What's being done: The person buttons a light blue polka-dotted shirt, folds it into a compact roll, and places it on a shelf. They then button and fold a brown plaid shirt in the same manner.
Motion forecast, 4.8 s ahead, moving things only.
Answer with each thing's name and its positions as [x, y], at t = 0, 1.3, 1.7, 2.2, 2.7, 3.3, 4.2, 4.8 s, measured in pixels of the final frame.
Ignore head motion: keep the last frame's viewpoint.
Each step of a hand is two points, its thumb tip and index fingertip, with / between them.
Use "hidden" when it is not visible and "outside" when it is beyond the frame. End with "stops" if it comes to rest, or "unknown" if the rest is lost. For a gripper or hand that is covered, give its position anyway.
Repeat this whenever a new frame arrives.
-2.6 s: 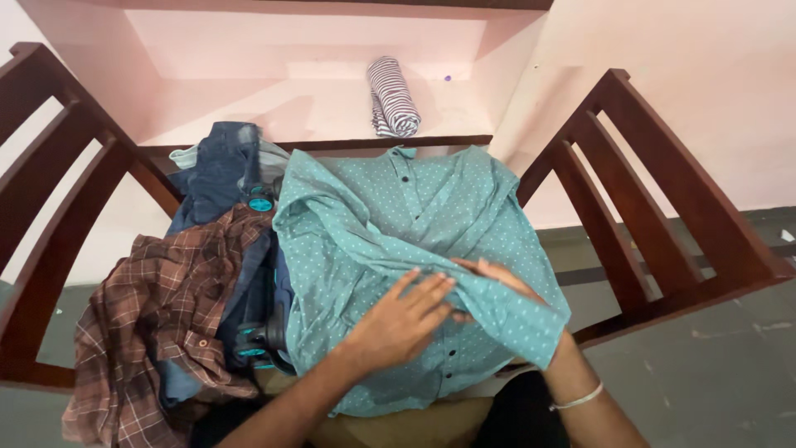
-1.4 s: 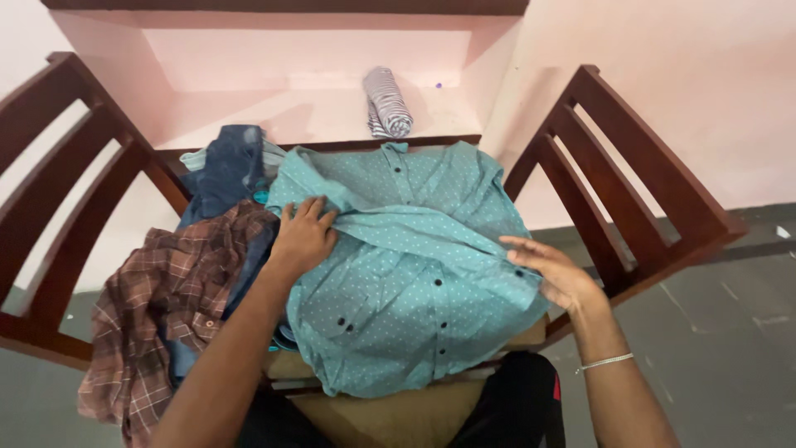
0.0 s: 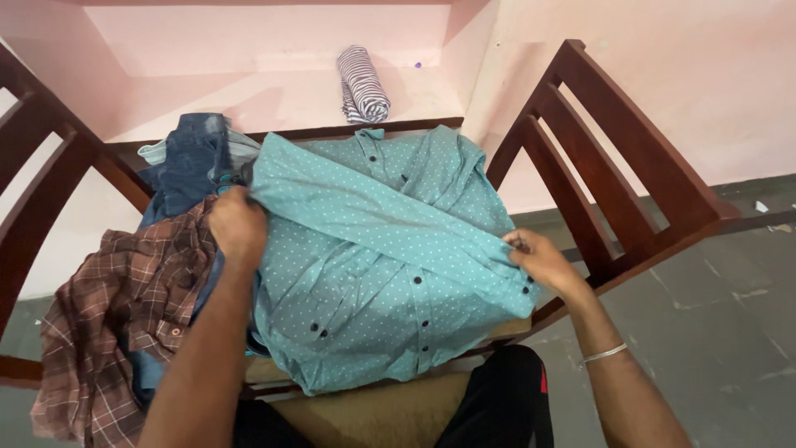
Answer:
light blue polka-dotted shirt: [388, 253] [362, 253] [361, 251] [368, 256] [361, 258] [360, 252] [386, 237] [343, 243]
left hand: [249, 200]/[243, 192] [240, 199]/[237, 191] [243, 190]/[220, 175] [268, 346]/[236, 339] [256, 364]/[235, 360] [506, 271]/[500, 276] [485, 261]/[475, 260] [321, 329]/[315, 303]
right hand: [505, 256]/[499, 248] [502, 279]/[512, 254] [509, 281]/[503, 278] [490, 347]/[490, 345] [517, 336]/[516, 337] [476, 138]/[473, 154] [464, 88]/[455, 94] [267, 122]/[280, 116]

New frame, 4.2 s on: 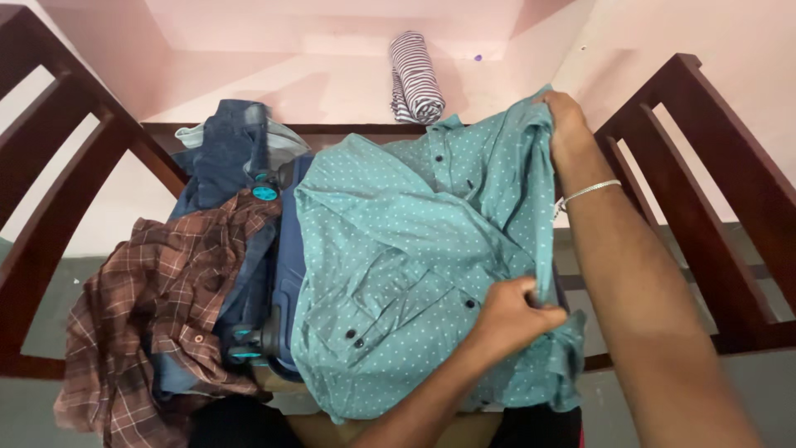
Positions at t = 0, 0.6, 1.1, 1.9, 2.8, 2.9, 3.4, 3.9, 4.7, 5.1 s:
light blue polka-dotted shirt: [433, 261] [385, 264] [374, 257] [365, 267] [354, 253] [355, 258] [354, 275] [352, 281] [344, 306] [323, 279]
left hand: [554, 313]/[539, 308] [355, 359]/[350, 328] [351, 363]/[340, 346] [336, 389]/[318, 378] [313, 392]/[307, 374] [323, 399]/[316, 380] [310, 405]/[316, 386] [305, 433]/[309, 412] outside/[242, 439] outside/[160, 440]
right hand: [540, 96]/[529, 102] [314, 119]/[328, 112] [432, 334]/[425, 298] [427, 435]/[424, 420] [410, 443]/[405, 421] [416, 434]/[404, 410] outside/[415, 440] [413, 443]/[405, 421] [368, 136]/[379, 149] [431, 133]/[425, 131]

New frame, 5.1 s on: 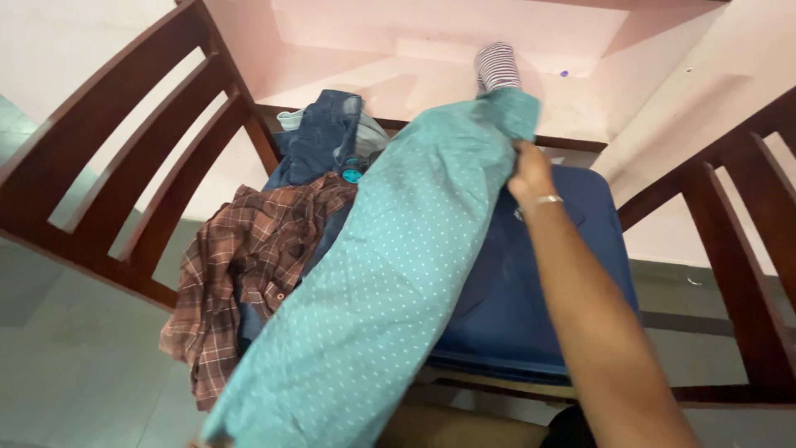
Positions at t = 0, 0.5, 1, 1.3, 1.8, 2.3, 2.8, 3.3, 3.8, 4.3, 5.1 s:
light blue polka-dotted shirt: [392, 261] [424, 250] [468, 245] [470, 241] [477, 245] [475, 242] [476, 244] [470, 240] [476, 238] [465, 241] [461, 241]
left hand: [226, 383]/[231, 374] [237, 189]/[225, 187] [448, 328]/[466, 279] [432, 304]/[461, 279] [431, 312]/[464, 287] [435, 316]/[462, 281] [452, 317]/[481, 298] [407, 282]/[444, 266] [465, 304]/[477, 269] [627, 359]/[640, 321] [594, 352]/[596, 321]
right hand: [513, 143]/[507, 140] [654, 293]/[653, 274] [676, 290]/[675, 279] [669, 307]/[669, 302] [667, 260]/[652, 256] [675, 284]/[666, 295] [672, 276]/[663, 286] [669, 358]/[662, 334] [728, 362]/[659, 337] [670, 336]/[650, 324] [620, 331]/[631, 307]

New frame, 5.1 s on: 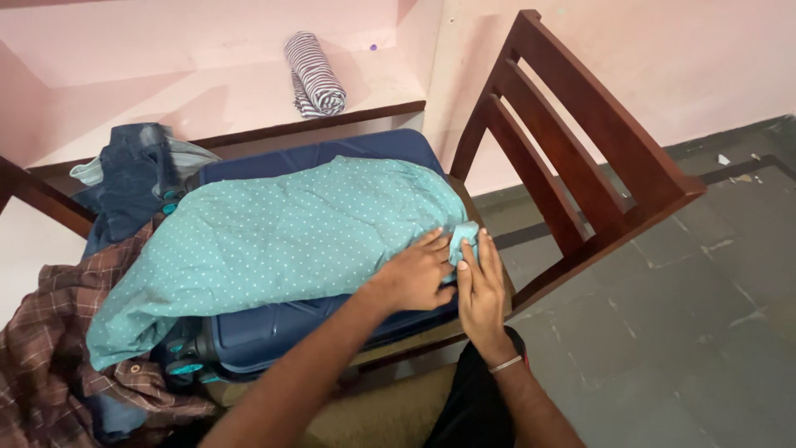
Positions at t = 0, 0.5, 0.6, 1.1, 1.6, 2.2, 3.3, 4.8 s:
left hand: [454, 290]/[451, 263] [453, 274]/[457, 253] [452, 275]/[455, 256] [452, 259]/[459, 242] [459, 250]/[462, 242] [461, 187]/[459, 182] [460, 171]/[456, 160] [449, 225]/[429, 219]
right hand: [461, 265]/[464, 240] [477, 269]/[483, 251] [480, 265]/[492, 247] [467, 257]/[475, 240] [471, 258]/[480, 221] [464, 272]/[461, 234] [471, 283]/[462, 256] [453, 266]/[448, 247]

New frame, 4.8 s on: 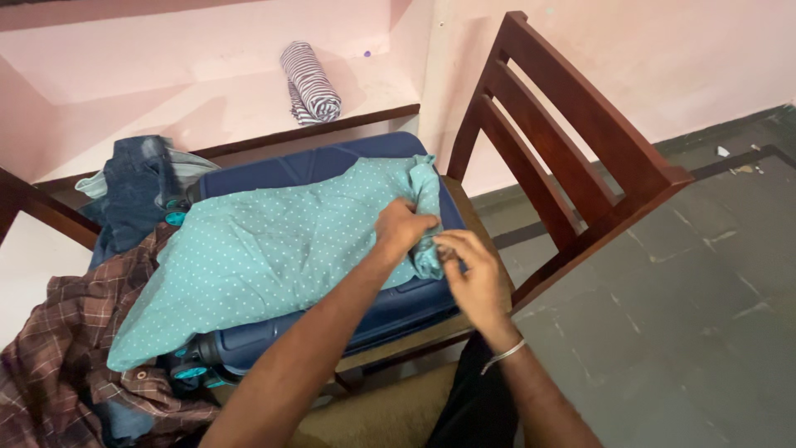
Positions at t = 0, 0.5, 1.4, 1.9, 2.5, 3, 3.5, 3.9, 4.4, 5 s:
light blue polka-dotted shirt: [296, 249] [296, 247] [312, 244] [314, 244] [315, 244] [315, 246] [317, 249] stops
left hand: [438, 220]/[419, 215] [438, 220]/[423, 220] [437, 213]/[428, 206] [427, 224]/[424, 213] [424, 208]/[419, 202] [436, 200]/[428, 197] [459, 215]/[447, 221] [434, 217]/[428, 198] [452, 221]/[432, 219] [435, 212]/[424, 210]
right hand: [442, 259]/[436, 240] [433, 270]/[433, 254] [451, 272]/[450, 248] [457, 232]/[455, 218] [465, 243]/[461, 230] [467, 267]/[480, 229] [455, 262]/[462, 231] [447, 282]/[441, 256] [435, 294]/[434, 277] [436, 260]/[460, 233]

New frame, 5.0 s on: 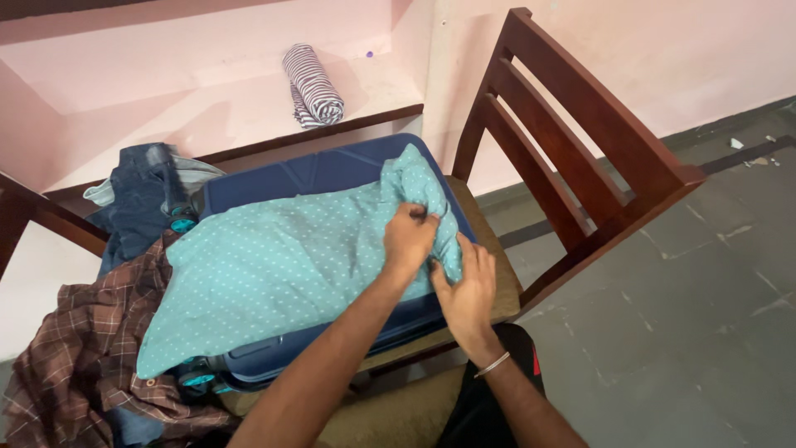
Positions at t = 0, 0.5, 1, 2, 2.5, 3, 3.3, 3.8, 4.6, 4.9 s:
left hand: [435, 215]/[423, 212] [430, 200]/[412, 200] [409, 201]/[398, 211] [406, 203]/[396, 214] [400, 202]/[391, 213] [400, 202]/[393, 214] [403, 203]/[394, 214] [403, 203]/[394, 215] [398, 211]/[376, 180] [413, 206]/[396, 174]
right hand: [436, 265]/[460, 236] [433, 285]/[430, 253] [452, 283]/[452, 249] [456, 283]/[468, 280] [466, 299]/[480, 306] [454, 283]/[469, 287] [455, 294]/[469, 299] [454, 291]/[460, 291] [418, 258]/[441, 231] [428, 240]/[455, 222]

